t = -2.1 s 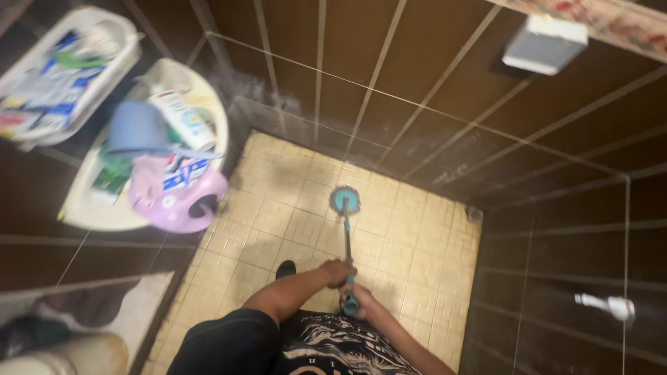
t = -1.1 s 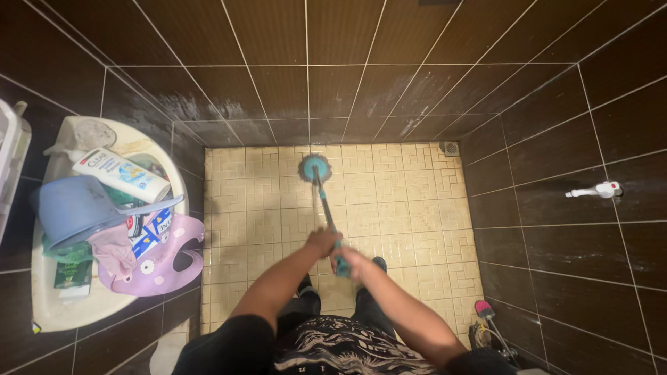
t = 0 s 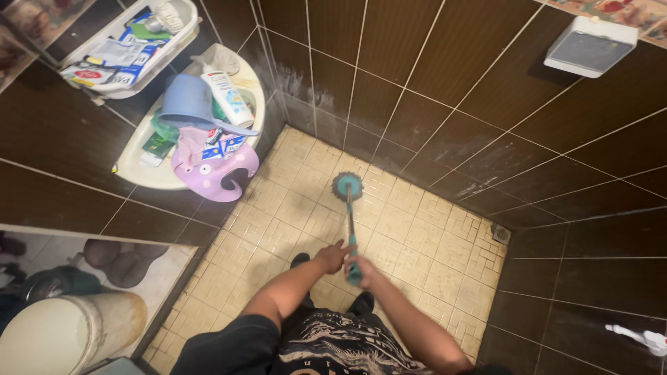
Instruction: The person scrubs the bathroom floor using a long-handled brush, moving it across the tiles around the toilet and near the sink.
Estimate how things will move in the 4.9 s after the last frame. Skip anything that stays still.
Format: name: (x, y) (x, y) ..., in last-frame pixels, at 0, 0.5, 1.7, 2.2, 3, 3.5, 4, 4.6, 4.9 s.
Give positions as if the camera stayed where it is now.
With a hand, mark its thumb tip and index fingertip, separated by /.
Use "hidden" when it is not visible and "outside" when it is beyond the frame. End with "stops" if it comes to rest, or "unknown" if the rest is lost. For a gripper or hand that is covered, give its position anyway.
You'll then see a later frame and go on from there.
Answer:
teal long-handled floor brush: (350, 221) (342, 227) (336, 233) (334, 221) (328, 232) (326, 218) stops
left hand: (343, 266)/(356, 247) (342, 274)/(352, 263) (343, 274)/(348, 262) (335, 269)/(345, 257) (336, 279)/(343, 263) (325, 265)/(334, 253) (329, 278)/(337, 262) (329, 266)/(336, 255) (332, 272)/(339, 258)
right hand: (343, 256)/(345, 259) (337, 275)/(338, 277) (336, 274)/(337, 276) (329, 267)/(329, 270) (330, 277)/(331, 279) (320, 263)/(322, 266) (321, 275)/(323, 277) (323, 267)/(325, 272) (328, 269)/(330, 273)

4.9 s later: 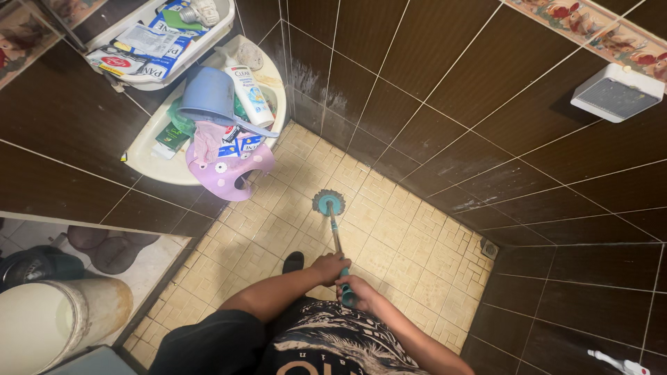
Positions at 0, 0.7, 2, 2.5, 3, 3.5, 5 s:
teal long-handled floor brush: (335, 231) (336, 238) (332, 233) (331, 244) (333, 243) (328, 235) (353, 252)
left hand: (338, 281)/(346, 267) (343, 281)/(348, 269) (338, 278)/(344, 266) (338, 293)/(346, 276) (341, 292)/(346, 277) (335, 284)/(339, 272) (346, 305)/(358, 296)
right hand: (336, 279)/(338, 282) (337, 281)/(338, 286) (335, 281)/(337, 285) (334, 292)/(333, 294) (338, 293)/(337, 297) (326, 289)/(328, 292) (345, 302)/(345, 307)

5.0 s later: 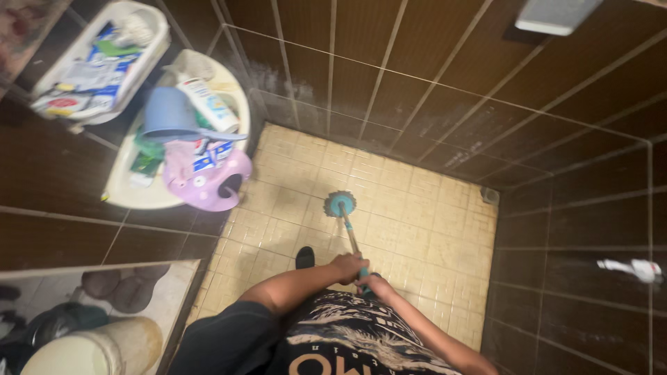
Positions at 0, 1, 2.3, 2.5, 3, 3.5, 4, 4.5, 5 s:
teal long-handled floor brush: (349, 230) (358, 228) (380, 191) (380, 196) (380, 246) (395, 203) (402, 208) (396, 247) (407, 190)
left hand: (356, 281)/(365, 270) (357, 276)/(366, 265) (367, 243)/(381, 226) (368, 250)/(382, 236) (371, 305)/(382, 302) (376, 259)/(393, 245) (389, 264)/(402, 259) (373, 312)/(385, 304) (378, 237)/(395, 226)
right hand: (352, 278)/(354, 283) (355, 278)/(355, 281) (369, 237)/(369, 240) (370, 252)/(370, 256) (367, 314)/(364, 317) (379, 255)/(379, 260) (391, 280)/(390, 285) (378, 322)/(373, 325) (379, 234)/(378, 237)

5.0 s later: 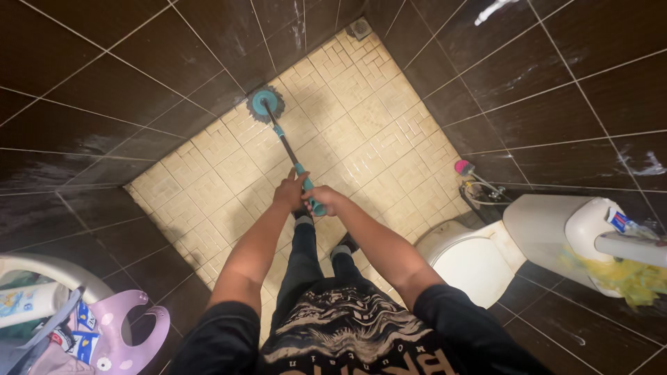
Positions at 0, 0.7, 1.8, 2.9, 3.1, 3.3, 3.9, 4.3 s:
teal long-handled floor brush: (282, 138) (363, 218) (312, 112) (387, 164) (366, 134) (342, 101) (356, 102) (429, 158)
left hand: (305, 201)/(308, 175) (393, 279)/(394, 266) (339, 172)/(338, 143) (421, 214)/(422, 199) (395, 190)/(396, 166) (369, 159)/(369, 132) (394, 155)/(396, 138) (477, 203)/(484, 191)
right hand: (304, 196)/(305, 200) (397, 296)/(398, 299) (338, 164)/(340, 169) (436, 224)/(437, 229) (400, 189)/(404, 194) (367, 153)/(370, 156) (404, 160)/(407, 163) (491, 207)/(491, 211)

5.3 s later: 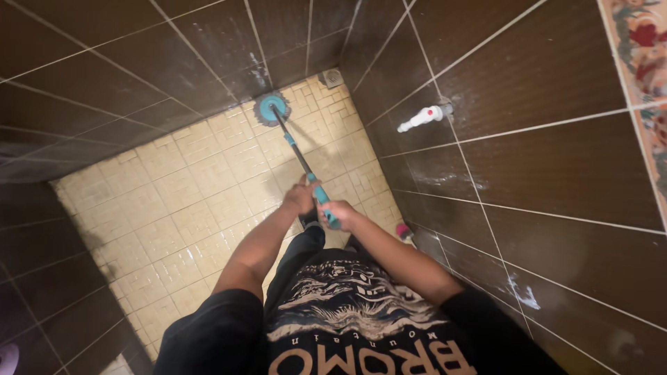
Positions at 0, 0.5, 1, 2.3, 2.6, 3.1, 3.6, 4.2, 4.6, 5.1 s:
teal long-handled floor brush: (293, 145) (352, 211) (363, 225) (328, 147) (363, 190) (376, 201) (345, 126) (374, 171) (404, 210) (387, 151)
left hand: (314, 202)/(320, 181) (377, 268)/(383, 257) (390, 292)/(408, 278) (382, 224)/(381, 221) (423, 264)/(422, 259) (433, 284)/(433, 280) (378, 191)/(387, 184) (416, 252)/(423, 247) (448, 296)/(460, 298) (417, 222)/(423, 217)
right hand: (318, 206)/(320, 208) (387, 282)/(388, 287) (366, 258)/(361, 265) (339, 195)/(336, 201) (377, 224)/(371, 227) (378, 245)/(378, 248) (345, 167)/(343, 171) (395, 217)/(388, 220) (418, 256)/(412, 259) (378, 187)/(375, 192)

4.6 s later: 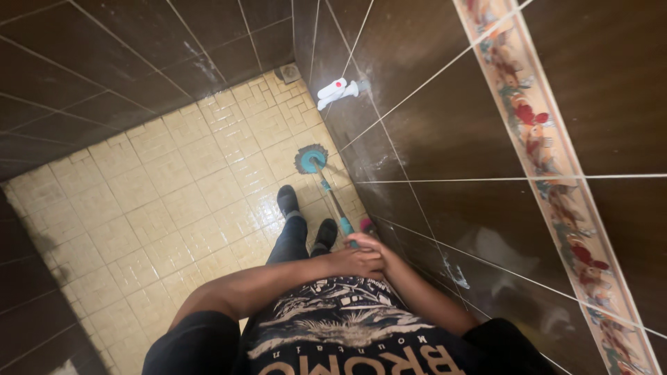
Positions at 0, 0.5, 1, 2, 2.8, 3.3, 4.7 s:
teal long-handled floor brush: (327, 190) (305, 128) (289, 97) (305, 170) (279, 220) (275, 253) (268, 217)
left hand: (367, 276)/(378, 277) (333, 198)/(339, 194) (308, 163)/(316, 158) (309, 250)/(324, 245) (221, 298)/(234, 305) (201, 298)/(202, 310) (185, 252)/(182, 254)
right hand: (347, 238)/(343, 242) (306, 168)/(304, 175) (286, 140)/(285, 147) (299, 208)/(297, 214) (252, 261)/(248, 251) (244, 262)/(245, 255) (229, 223)/(223, 222)

